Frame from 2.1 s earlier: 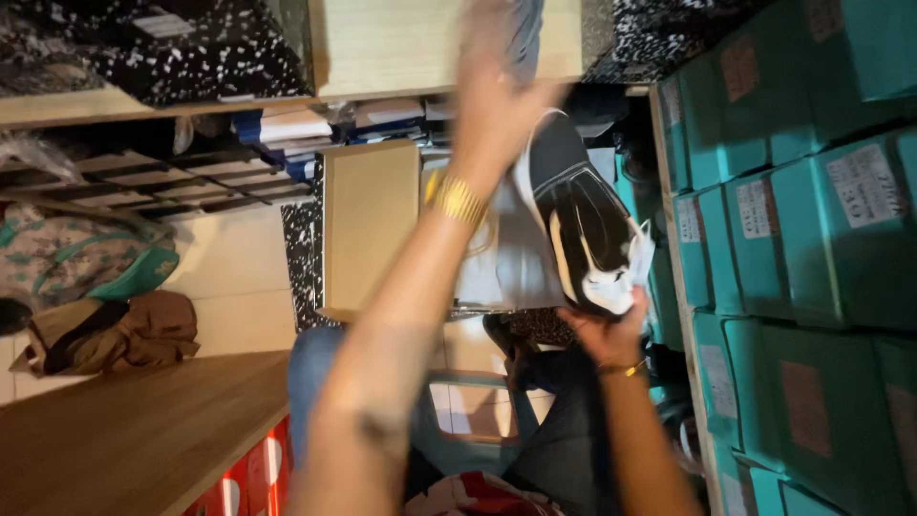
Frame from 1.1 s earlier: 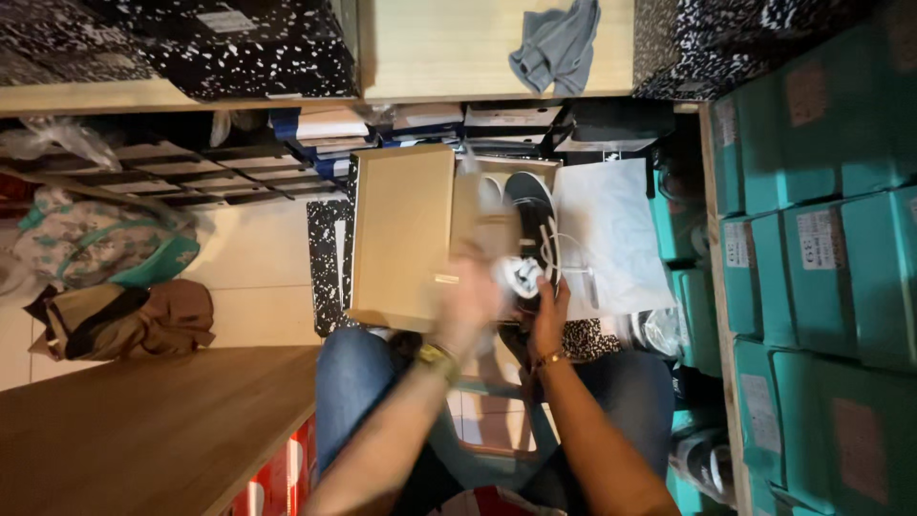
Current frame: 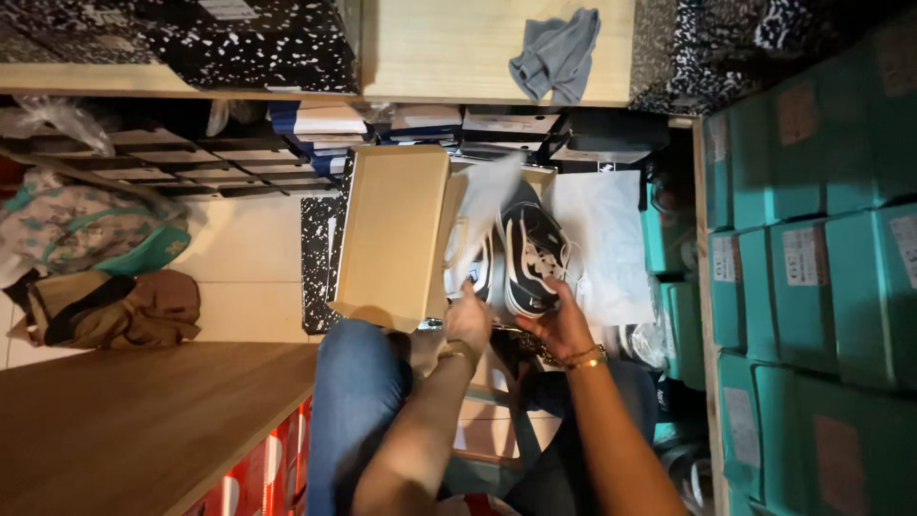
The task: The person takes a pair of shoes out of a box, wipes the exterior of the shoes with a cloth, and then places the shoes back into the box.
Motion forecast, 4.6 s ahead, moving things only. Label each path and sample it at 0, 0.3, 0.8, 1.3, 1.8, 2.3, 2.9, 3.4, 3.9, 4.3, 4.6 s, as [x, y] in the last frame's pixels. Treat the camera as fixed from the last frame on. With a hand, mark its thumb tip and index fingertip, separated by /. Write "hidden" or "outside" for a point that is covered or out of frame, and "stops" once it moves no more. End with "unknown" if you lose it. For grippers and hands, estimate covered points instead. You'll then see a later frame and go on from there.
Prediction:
black sneaker with white laces: [533, 255] [514, 252] [504, 252] [523, 262] [523, 262] [523, 262] [523, 262] [523, 262] [523, 262] hidden hidden
white tissue paper: [580, 244] [574, 250] [566, 250] [557, 251] [548, 252] [548, 248] [527, 243] [518, 250] [511, 248] [504, 235] [506, 243]
left hand: [484, 307]/[477, 302] [476, 314]/[471, 309] [482, 323]/[465, 293] [482, 326]/[471, 335] [506, 311]/[495, 309] [526, 310]/[525, 290] [501, 316]/[498, 287] [509, 329]/[495, 269] [486, 264]/[488, 265] [483, 293]/[488, 275] [515, 309]/[500, 274]
right hand: [548, 276]/[534, 284] [521, 290]/[545, 286] [491, 304]/[518, 302] [553, 335]/[548, 339] [564, 324]/[589, 335] [527, 310]/[527, 303] [518, 313]/[528, 306] [587, 258]/[588, 248] [553, 260]/[548, 236] [486, 280]/[493, 244] [539, 276]/[558, 247]

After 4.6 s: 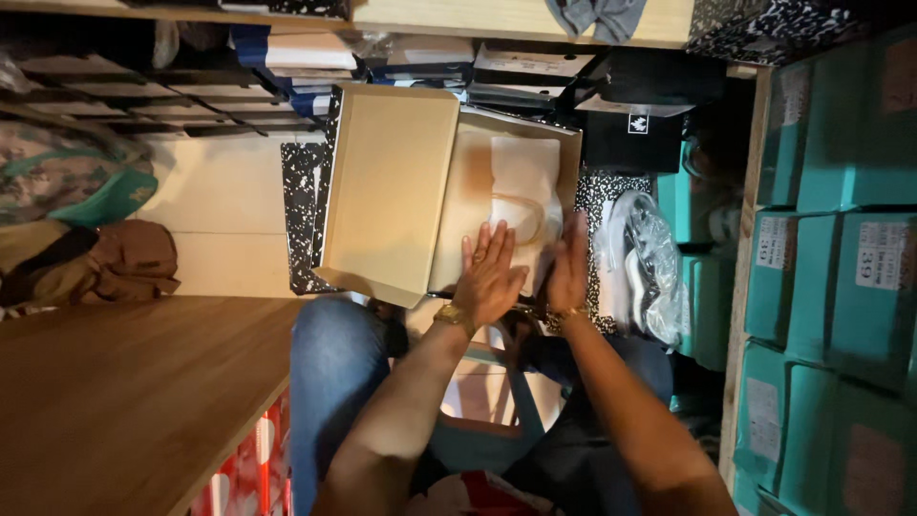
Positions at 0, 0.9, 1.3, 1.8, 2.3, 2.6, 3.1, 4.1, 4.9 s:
black speckled Vans shoebox: [447, 198] [453, 194] [459, 213] [509, 198] [487, 204] [493, 203] [513, 200] [494, 234] [483, 247]
left hand: [531, 277]/[517, 237] [333, 242]/[314, 252] [380, 349]/[330, 276] [456, 331]/[471, 258] [449, 311]/[437, 297] [444, 318]/[444, 274] [460, 303]/[453, 260] [485, 160]/[459, 123] [465, 183]/[456, 172]
right hand: [561, 242]/[584, 211] [501, 251]/[511, 217] [513, 222]/[511, 193] [522, 245]/[521, 200] [510, 249]/[497, 212] [511, 250]/[499, 213] [622, 238]/[603, 229] [561, 270]/[555, 260] [556, 297]/[558, 274]

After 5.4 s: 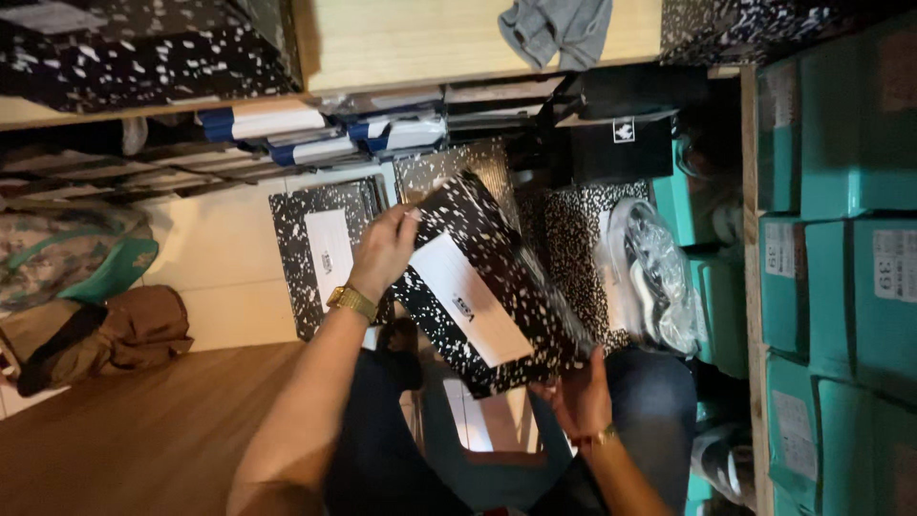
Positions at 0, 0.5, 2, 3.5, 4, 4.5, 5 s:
black speckled Vans shoebox: [484, 287] [491, 268] [481, 275] [476, 305] [481, 308] [476, 298] [497, 292]
left hand: [415, 223]/[417, 215] [386, 245]/[390, 246] [404, 195]/[401, 202] [391, 242]/[390, 245] [396, 239]/[403, 236] [430, 225]/[400, 222] [445, 259]/[407, 249]
right hand: [602, 356]/[557, 340] [614, 275]/[598, 269] [575, 275]/[595, 250] [590, 272]/[585, 266] [591, 267]/[581, 255] [570, 243]/[573, 243] [620, 262]/[598, 241]

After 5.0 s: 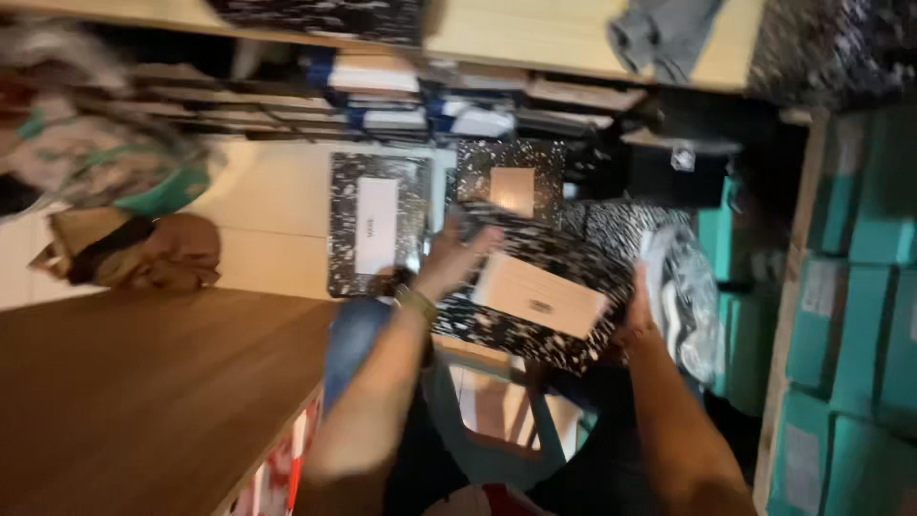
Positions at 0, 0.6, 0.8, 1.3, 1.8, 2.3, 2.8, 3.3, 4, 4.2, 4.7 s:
black speckled Vans shoebox: [536, 291] [595, 367] [580, 388] [592, 397] [590, 382] [583, 367] [573, 383] [560, 395] [504, 402] [532, 401] [529, 395]
left hand: [509, 241]/[467, 230] [609, 465]/[612, 362] [562, 450]/[559, 331] [440, 339]/[457, 282] [479, 292]/[471, 310] [476, 298]/[457, 311] [466, 316]/[439, 298] [450, 323]/[396, 312] [370, 304]/[363, 276] [438, 279]/[429, 245] [457, 271]/[451, 248]
right hand: [653, 293]/[636, 270] [760, 343]/[698, 305] [766, 355]/[685, 326] [835, 395]/[727, 348] [717, 381]/[710, 387] [715, 348]/[725, 355] [734, 404]/[719, 380] [733, 420]/[695, 387] [678, 450]/[641, 408] [698, 432]/[665, 465] [681, 416]/[710, 385]

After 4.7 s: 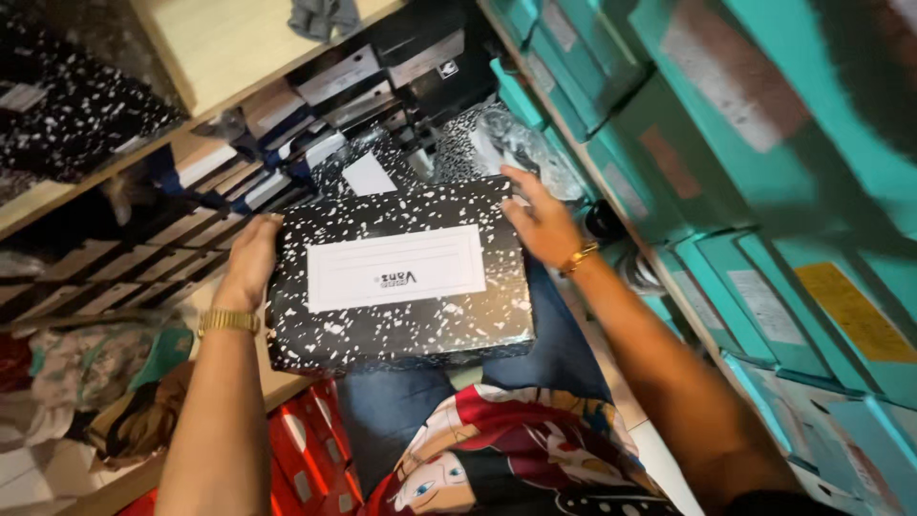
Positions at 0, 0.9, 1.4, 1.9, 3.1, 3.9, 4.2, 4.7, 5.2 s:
black speckled Vans shoebox: [398, 275] [361, 333] [366, 351] [375, 342] [391, 321] [398, 284] [395, 138] outside outside
left hand: [278, 225]/[282, 221] [233, 302]/[259, 296] [271, 348]/[291, 331] [385, 377]/[381, 316] [453, 258]/[431, 250] [401, 198]/[382, 246] outside outside/[52, 190] [130, 130]/[130, 137]
right hand: [506, 211]/[502, 175] [506, 290]/[496, 254] [523, 290]/[507, 284] [533, 317]/[519, 301] [514, 243]/[517, 247] [476, 234]/[475, 211] [493, 154]/[479, 136] [265, 13]/[316, 14] outside

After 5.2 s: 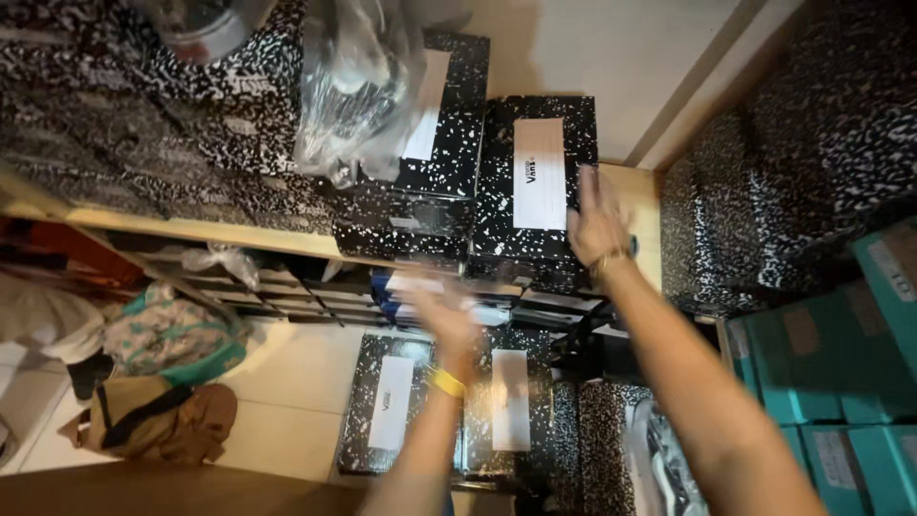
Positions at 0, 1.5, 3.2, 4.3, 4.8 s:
black speckled Vans shoebox: [534, 186] [535, 188] [532, 261] stops
left hand: [449, 281]/[426, 265] [560, 306]/[541, 252] [442, 430]/[434, 423] [493, 449]/[473, 438] [472, 408]/[460, 419]
right hand: [571, 217]/[591, 177] [587, 112]/[581, 114] [589, 488]/[590, 479] [534, 432]/[557, 433] [539, 446]/[560, 447]

